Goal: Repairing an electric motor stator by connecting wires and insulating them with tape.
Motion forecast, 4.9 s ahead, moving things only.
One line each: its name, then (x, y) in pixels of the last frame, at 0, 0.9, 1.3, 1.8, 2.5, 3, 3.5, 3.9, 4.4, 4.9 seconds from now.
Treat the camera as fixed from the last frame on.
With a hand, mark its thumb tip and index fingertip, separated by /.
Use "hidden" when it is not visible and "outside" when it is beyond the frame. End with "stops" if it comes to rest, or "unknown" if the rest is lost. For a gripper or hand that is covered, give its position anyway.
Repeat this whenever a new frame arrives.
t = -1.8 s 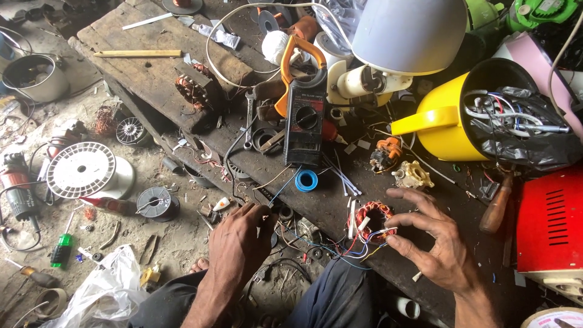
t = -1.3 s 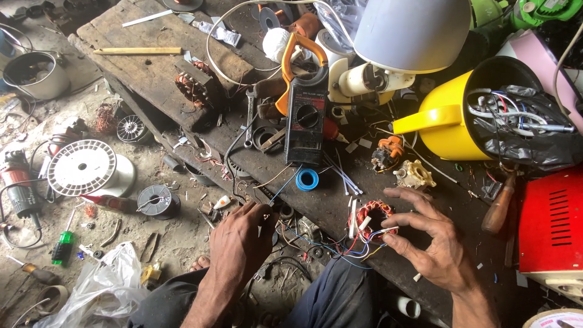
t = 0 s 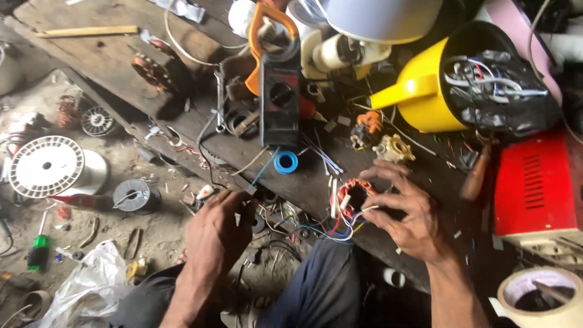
left hand: (253, 201)/(253, 203) (254, 203)/(249, 199) (252, 203)/(250, 200) (253, 204)/(250, 202) (253, 201)/(252, 204) (257, 201)/(257, 202) (261, 200)/(258, 204) (261, 202)/(259, 205) (268, 208)/(268, 210) (445, 315)/(432, 302)
right hand: (363, 211)/(362, 210) (364, 205)/(362, 204) (364, 203)/(364, 200) (368, 205)/(368, 202) (399, 232)/(400, 215) (397, 240)/(402, 226) (398, 240)/(402, 228) (401, 240)/(405, 229) outside/(348, 326) outside

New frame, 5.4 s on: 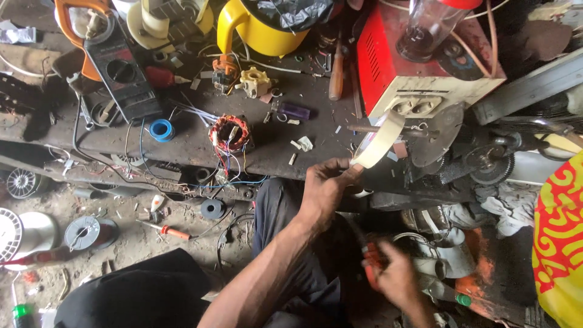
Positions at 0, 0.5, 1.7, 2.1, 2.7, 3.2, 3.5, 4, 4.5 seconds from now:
roll of masking tape: (378, 141) (378, 150) (363, 134) stops
orange-handled scissors: (367, 255) (412, 226) (287, 259) stops
small piece of masking tape: hidden hidden (269, 217) (285, 147) (255, 140) (254, 140) (257, 138) stops
left hand: (361, 166)/(361, 173) (351, 195)/(352, 206) (265, 217)/(272, 228) (242, 180)/(240, 172) (237, 147)/(233, 145) (235, 147)/(235, 144) (240, 146)/(239, 139) (244, 142)/(240, 136) (243, 141)/(241, 139)
right hand: (365, 264)/(366, 250) (405, 238)/(402, 224) (275, 216)/(269, 217) (288, 149)/(288, 150) (254, 139)/(260, 140) stops

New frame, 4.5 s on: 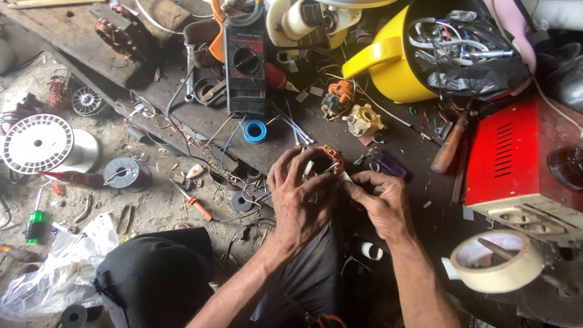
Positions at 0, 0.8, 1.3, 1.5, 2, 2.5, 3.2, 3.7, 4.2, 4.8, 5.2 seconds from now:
left hand: (335, 183)/(335, 180) (335, 185)/(336, 181) (336, 184)/(337, 181) (337, 185)/(337, 182) (335, 195)/(334, 180) (329, 195)/(322, 175) (328, 191)/(321, 172) (329, 191)/(320, 171) stops
right hand: (340, 181)/(345, 182) (349, 175)/(342, 174) (343, 180)/(340, 180) (343, 179)/(341, 177) (337, 178)/(340, 171) (339, 181)/(347, 165) (341, 183)/(344, 181) (339, 180)/(334, 178) (342, 181)/(338, 179) stops

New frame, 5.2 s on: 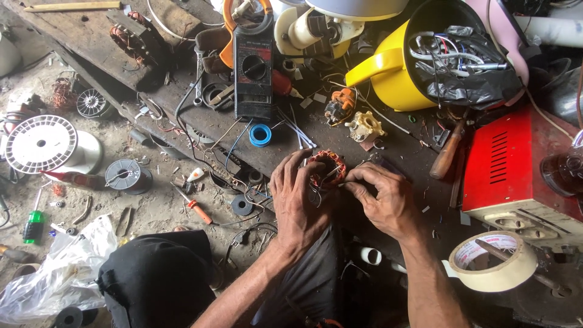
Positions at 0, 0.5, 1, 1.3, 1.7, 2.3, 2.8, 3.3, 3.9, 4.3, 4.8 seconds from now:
roll of masking tape: (493, 261) (493, 261) (493, 261) (493, 261) (493, 265) (493, 270) (494, 274) (492, 275) (495, 265) (495, 265) (484, 263)
orange-handled scissors: (326, 323) (326, 323) (326, 323) outside outside outside outside outside outside outside outside
small piece of masking tape: hidden hidden hidden hidden hidden hidden hidden hidden (388, 274) (378, 258) (379, 257)
left hand: (335, 194)/(323, 169) (336, 197)/(324, 171) (334, 260)/(328, 240) (397, 283)/(395, 269) (443, 275)/(437, 258) (444, 278)/(437, 282) (428, 297)/(421, 304) (418, 304)/(411, 311) (383, 281)/(380, 288) (385, 257)/(368, 253) (446, 290)/(434, 276)
right hand: (346, 181)/(344, 182) (344, 181)/(344, 174) (326, 286)/(325, 268) outside/(317, 326) outside outside outside outside outside outside outside

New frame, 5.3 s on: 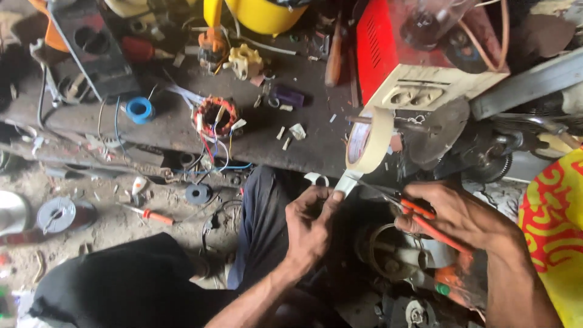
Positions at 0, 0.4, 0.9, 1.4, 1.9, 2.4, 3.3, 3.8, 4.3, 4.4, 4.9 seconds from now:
copper-wound motor stator with lead wires: (214, 117) (214, 117) (214, 117) (214, 117) (214, 117) (205, 126) (198, 123) (197, 119) (200, 120) stops
roll of masking tape: (369, 140) (370, 144) (377, 146) (344, 135) (321, 129) stops
orange-handled scissors: (412, 209) (405, 211) (300, 269) (298, 262) stops
left hand: (339, 196)/(341, 206) (335, 200)/(338, 207) (288, 175)/(285, 183) (290, 199)/(279, 212) (178, 154)/(181, 150) (203, 147)/(199, 142) (181, 141)/(182, 135) (178, 137)/(184, 132) (184, 135)/(187, 127) (186, 136)/(186, 124) (204, 138)/(200, 129)
right hand: (448, 193)/(411, 196) (423, 227)/(401, 225) (305, 272)/(292, 261) (332, 169)/(343, 169) (272, 145)/(270, 132) (193, 128)/(186, 123) (199, 126)/(194, 122) (202, 124)/(189, 115) (205, 122)/(198, 121) (208, 121)/(202, 119) (220, 123)/(208, 125)

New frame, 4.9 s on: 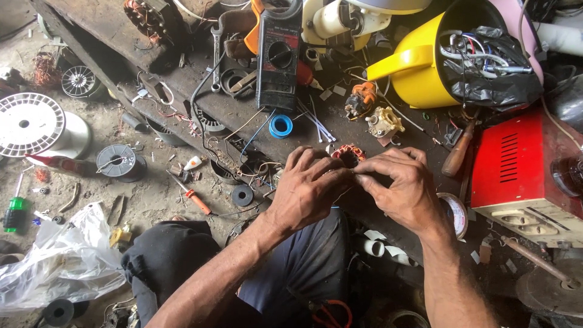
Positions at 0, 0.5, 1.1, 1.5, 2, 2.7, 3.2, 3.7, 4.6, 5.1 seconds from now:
right hand: (363, 175)/(354, 172) (364, 184)/(360, 177) (356, 178)/(354, 167) (353, 172)/(356, 173) (355, 172)/(355, 174) (349, 179)/(354, 176) (376, 191)/(375, 179) (366, 181)/(362, 187) (365, 180)/(365, 187) (361, 177)/(365, 182)

